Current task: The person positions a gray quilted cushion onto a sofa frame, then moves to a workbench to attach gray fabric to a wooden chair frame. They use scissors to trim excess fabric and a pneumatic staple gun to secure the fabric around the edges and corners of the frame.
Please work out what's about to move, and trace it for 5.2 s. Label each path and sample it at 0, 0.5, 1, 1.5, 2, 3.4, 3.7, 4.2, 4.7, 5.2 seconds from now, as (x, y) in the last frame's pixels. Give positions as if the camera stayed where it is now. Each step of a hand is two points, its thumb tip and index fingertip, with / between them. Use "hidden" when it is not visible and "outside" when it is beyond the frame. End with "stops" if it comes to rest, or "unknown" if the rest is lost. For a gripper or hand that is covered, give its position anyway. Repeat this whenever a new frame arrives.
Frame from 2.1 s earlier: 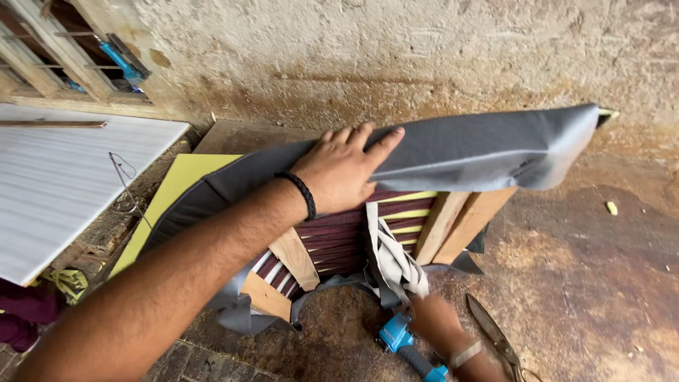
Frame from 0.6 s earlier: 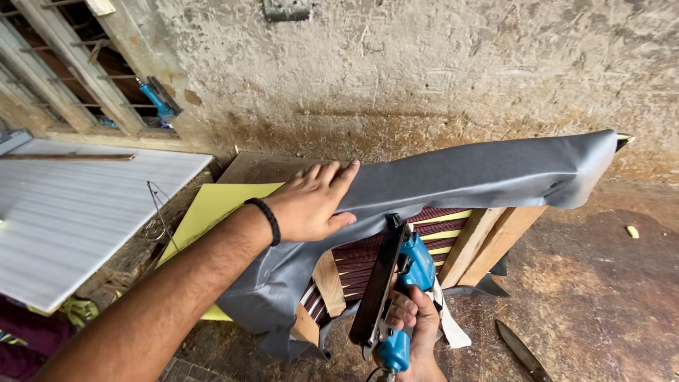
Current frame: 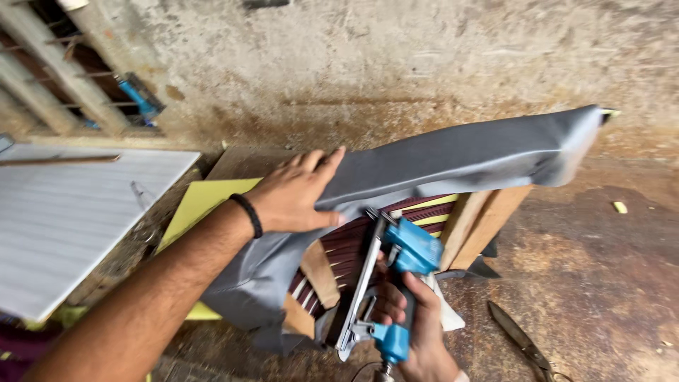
gray upholstered wooden chair back: (377, 223) (395, 210) (404, 205) (409, 197) (399, 215) (425, 239) (473, 259) (422, 267) (376, 248) (369, 243)
blue pneumatic staple gun: (395, 278) (506, 212) (524, 187) (530, 193) (525, 242) (621, 351) (621, 351) (621, 351) hidden hidden
left hand: (334, 216)/(332, 148) (468, 132)/(482, 129) (456, 134)/(467, 123) (482, 159)/(496, 118) (464, 175)/(503, 128) (353, 269)/(344, 178) (364, 321)/(342, 205) (256, 206)/(280, 173) (271, 236)/(280, 244) (281, 225)/(270, 223)
right hand: (408, 277)/(385, 269) (484, 190)/(492, 195) (494, 178)/(505, 179) (494, 186)/(510, 181) (495, 259)/(505, 249) (589, 238)/(609, 228) (567, 239)/(575, 182) (415, 341)/(414, 280) (327, 347)/(330, 290) (383, 224)/(386, 214)

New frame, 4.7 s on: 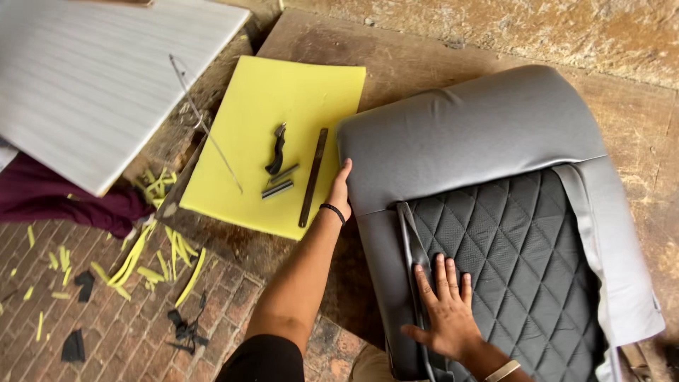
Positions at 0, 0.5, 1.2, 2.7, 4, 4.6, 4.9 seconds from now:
gray upholstered wooden chair back: (493, 223) (479, 205) (479, 188) (436, 134) (438, 137) (444, 144) (446, 143)
left hand: (347, 161)/(353, 167) (363, 150)/(346, 139) (337, 122)/(344, 121) (355, 131)/(358, 128) (353, 98)/(357, 89) (356, 124)/(357, 124) (345, 115)/(342, 109)
right hand: (401, 331)/(417, 263) (522, 198)/(530, 181) (577, 156)/(590, 171) (353, 91)/(361, 82) (405, 92)/(412, 88) stops

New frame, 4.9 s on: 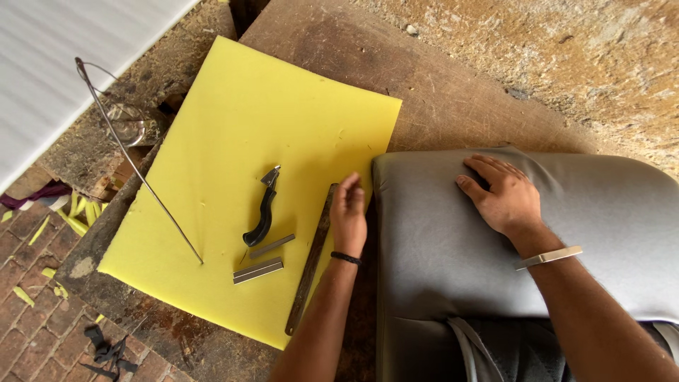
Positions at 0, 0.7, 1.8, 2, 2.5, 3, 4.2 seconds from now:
gray upholstered wooden chair back: (525, 281) (547, 295) outside outside hidden hidden hidden
left hand: (366, 188)/(359, 172) (533, 269)/(519, 209) (626, 176)/(554, 112) outside unknown
right hand: (460, 180)/(469, 162) (536, 271)/(539, 220) outside outside unknown

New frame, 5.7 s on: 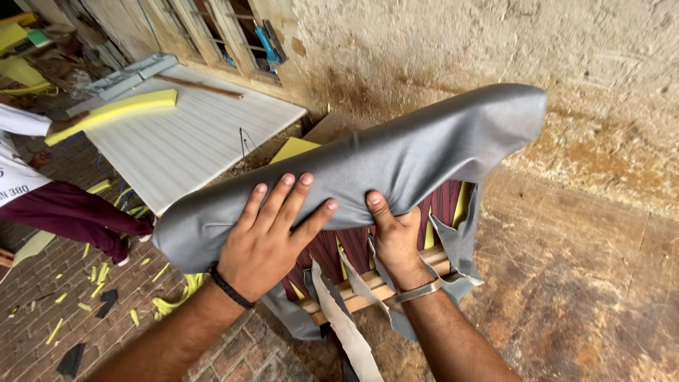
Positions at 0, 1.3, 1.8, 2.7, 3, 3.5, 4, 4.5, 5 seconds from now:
gray upholstered wooden chair back: (361, 212) (347, 213) (343, 207) (372, 214) (367, 215) (350, 231) (342, 225) (347, 224) (350, 232)
blue pneumatic staple gun: hidden hidden hidden hidden outside outside (361, 279) (406, 294) (448, 353)
left hand: (307, 227)/(332, 200) (381, 162)/(393, 109) (389, 192)/(391, 125) (393, 195)/(401, 137) (344, 184)/(367, 136) (345, 184)/(381, 152) (332, 185)/(372, 148) (328, 203)/(367, 160) (514, 169)/(518, 113)
right hand: (375, 196)/(369, 186) (370, 183)/(363, 176) (423, 181)/(405, 170) (414, 188)/(400, 201) outside outside (387, 265)/(356, 246) (404, 289)/(396, 286) (518, 245)/(475, 231)

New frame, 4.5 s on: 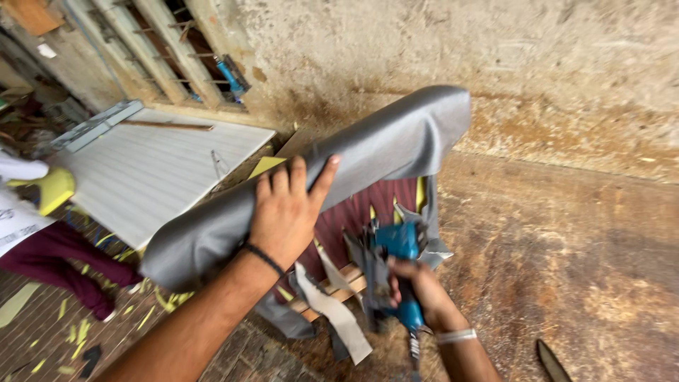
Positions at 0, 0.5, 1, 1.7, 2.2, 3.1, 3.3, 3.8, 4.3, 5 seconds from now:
gray upholstered wooden chair back: (329, 212) (333, 221) (347, 209) (334, 187) (323, 173) (319, 186) (318, 183) (316, 183) (317, 189) (330, 196)
blue pneumatic staple gun: (395, 271) (437, 313) (437, 313) hidden hidden (448, 248) (452, 171) (436, 154) (451, 185) hidden
left hand: (310, 198)/(335, 156) (453, 144)/(449, 100) (436, 170)/(444, 107) (420, 131)/(416, 67) (421, 107)/(407, 64) (426, 116)/(414, 67) (421, 116)/(413, 69) (411, 110)/(408, 68) (404, 130)/(409, 71) (412, 142)/(411, 79)
right hand: (393, 268)/(386, 267) (477, 208)/(442, 205) (468, 172)/(454, 155) (432, 127)/(428, 126) (410, 126)/(403, 118) (437, 248)/(441, 251) (450, 170)/(438, 173) (440, 150)/(423, 149) (441, 177)/(437, 184) (443, 141)/(417, 130)

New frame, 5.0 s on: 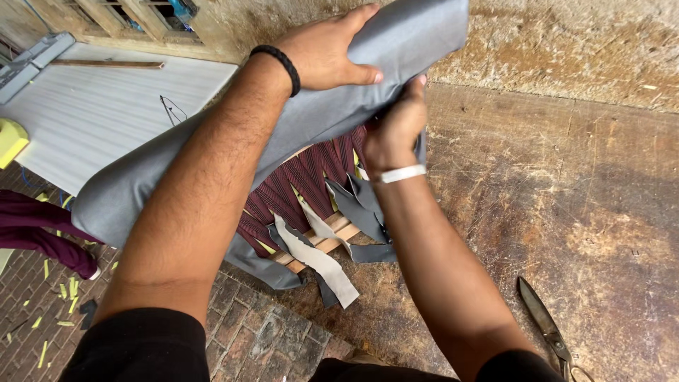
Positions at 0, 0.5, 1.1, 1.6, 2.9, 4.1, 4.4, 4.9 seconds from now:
gray upholstered wooden chair back: (292, 154) (298, 156) (293, 159) (283, 155) (295, 167) (309, 173) (300, 184) (264, 199)
blue pneumatic staple gun: hidden hidden (414, 240) (415, 147) (355, 188) (431, 267) (447, 301) (405, 323)
left hand: (382, 84)/outside (377, 100)/(392, 10) (372, 82)/(387, 4) (366, 82)/(384, 5) (298, 123)/(335, 43) (308, 122)/(316, 27) (230, 181)/(218, 102) (200, 232)/(187, 125)
right hand: (422, 81)/(392, 68) (402, 82)/(381, 85) (403, 247)/(425, 228) (432, 139)/(413, 130) (371, 166)/(354, 163) (415, 269)/(427, 244) (385, 272)/(399, 251) (251, 206)/(236, 181)

